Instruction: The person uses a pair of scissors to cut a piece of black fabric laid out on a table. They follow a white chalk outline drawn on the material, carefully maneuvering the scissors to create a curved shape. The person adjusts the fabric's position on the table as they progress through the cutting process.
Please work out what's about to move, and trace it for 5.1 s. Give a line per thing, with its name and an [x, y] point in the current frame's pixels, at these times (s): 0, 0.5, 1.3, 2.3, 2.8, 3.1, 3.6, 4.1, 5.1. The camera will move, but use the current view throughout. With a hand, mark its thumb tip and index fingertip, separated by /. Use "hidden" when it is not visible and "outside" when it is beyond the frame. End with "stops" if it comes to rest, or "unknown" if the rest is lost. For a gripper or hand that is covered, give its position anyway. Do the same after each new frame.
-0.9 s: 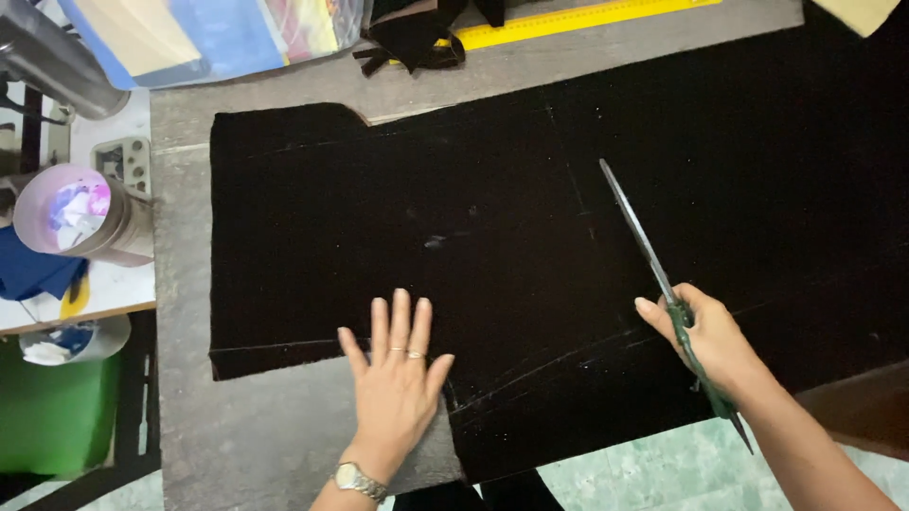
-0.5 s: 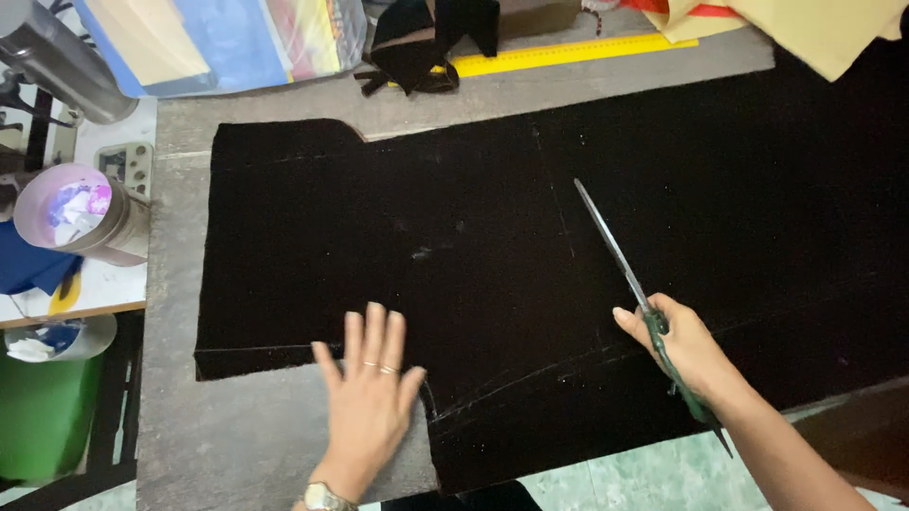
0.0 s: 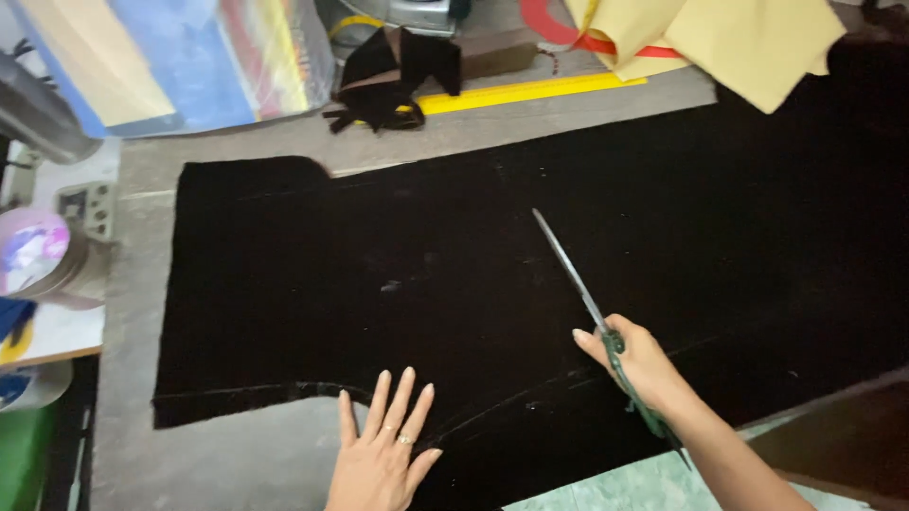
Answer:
large green-handled tailor's scissors: [602, 328] [628, 329] [509, 472] [320, 475] [330, 474] [326, 474] [337, 472] outside outside
left hand: [441, 451]/[432, 388] [372, 393]/[369, 341] [102, 357]/[114, 345] [141, 368]/[159, 366] [159, 360]/[152, 358] [177, 362]/[164, 362] [161, 370]/[160, 366] [305, 389]/[354, 368] [393, 445]/[417, 446]
right hand: [575, 332]/[606, 351] [600, 319]/[621, 343] [503, 438]/[486, 466] [313, 444]/[297, 477] [317, 447]/[315, 477] [317, 445]/[307, 480] [324, 447]/[314, 474] [317, 500]/[277, 492] outside

